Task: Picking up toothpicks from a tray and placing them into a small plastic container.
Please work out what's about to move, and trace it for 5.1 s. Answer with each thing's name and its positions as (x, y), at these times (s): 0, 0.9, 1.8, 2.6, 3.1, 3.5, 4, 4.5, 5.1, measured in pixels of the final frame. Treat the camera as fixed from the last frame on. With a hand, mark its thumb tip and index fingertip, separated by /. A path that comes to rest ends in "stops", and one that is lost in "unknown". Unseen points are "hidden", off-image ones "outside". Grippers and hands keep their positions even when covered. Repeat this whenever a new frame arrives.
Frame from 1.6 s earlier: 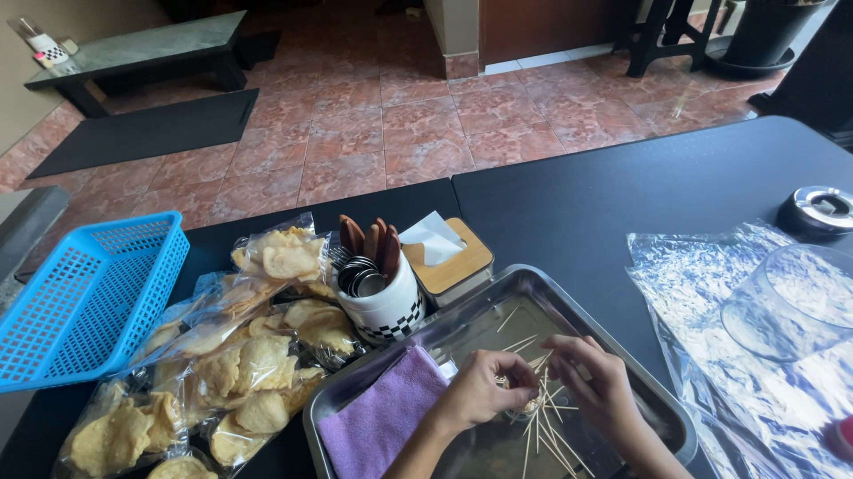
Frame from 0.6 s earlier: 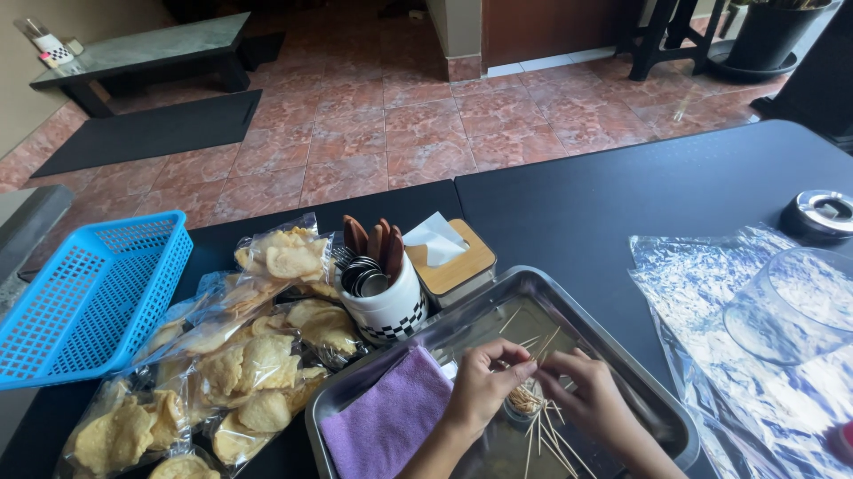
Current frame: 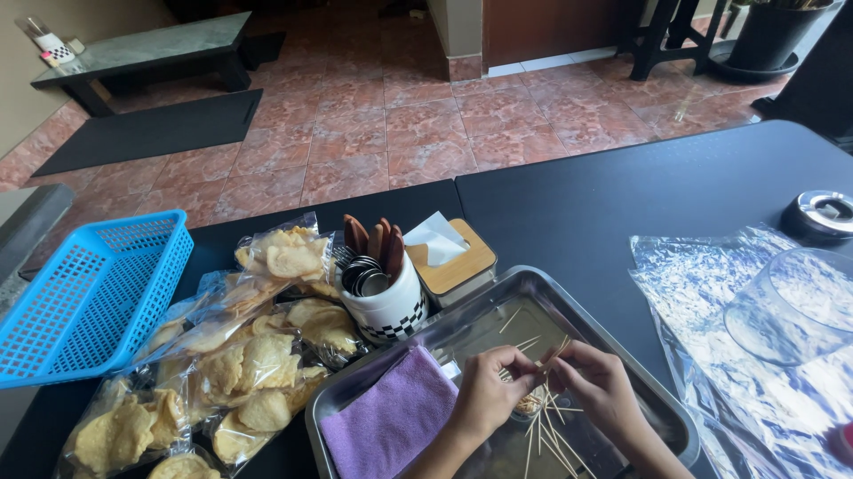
small clear plastic toothpick container: (528, 402) (528, 402) (528, 402) (528, 402) (528, 402) (528, 402) (528, 402) (528, 402) (531, 360)
small bunch of wooden toothpicks: (552, 355) (560, 350) (531, 359) (530, 368) (524, 355) (523, 354) (524, 359) hidden hidden
left hand: (540, 376)/(536, 371) (545, 375)/(539, 371) (542, 370)/(527, 361) (545, 370)/(533, 368) (516, 346)/(511, 346) (523, 348)/(515, 348) (526, 351)/(519, 352) (533, 390)/(531, 378) (486, 375)/(482, 358)
right hand: (557, 362)/(547, 365) (564, 355)/(557, 362) (546, 366)/(545, 383) (543, 376)/(539, 390) (553, 368)/(540, 378) (549, 370)/(540, 383) (556, 364)/(547, 373) (567, 355)/(553, 357) (544, 392)/(540, 333)

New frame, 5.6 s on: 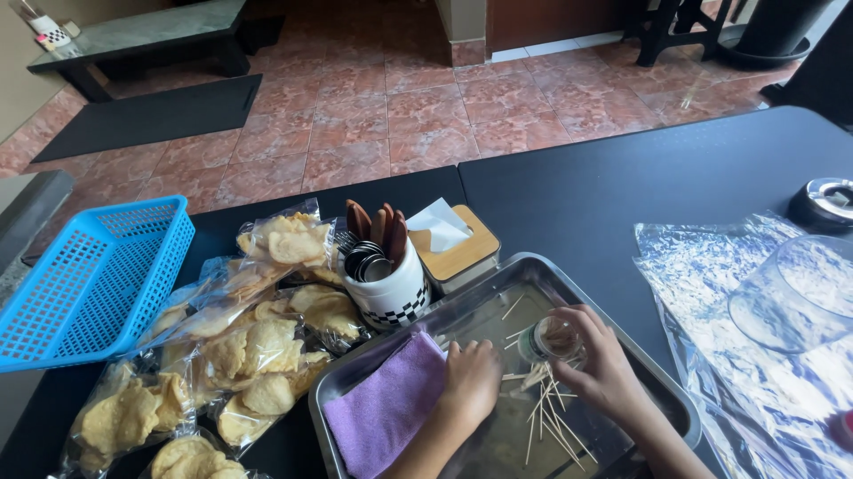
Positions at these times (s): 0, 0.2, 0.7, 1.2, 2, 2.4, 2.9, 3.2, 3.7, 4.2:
small clear plastic toothpick container: (549, 339) (558, 335) (565, 326) stops
bundle of wooden toothpicks: hidden (544, 379) (544, 379) (544, 379) (544, 379) (544, 379) (555, 374) (554, 376) (558, 373) (562, 377)
left hand: (491, 372)/(493, 365) (500, 384)/(495, 370) (506, 383)/(506, 378) (505, 373)/(503, 371) (508, 369)/(505, 370) (539, 358)/(523, 352) (552, 378)/(541, 368) (531, 375)/(535, 373) (564, 398)/(536, 363) (552, 384)/(542, 384)
right hand: (553, 362)/(554, 314) (561, 353)/(565, 308) (565, 341)/(615, 290) (572, 337)/(620, 290) stops

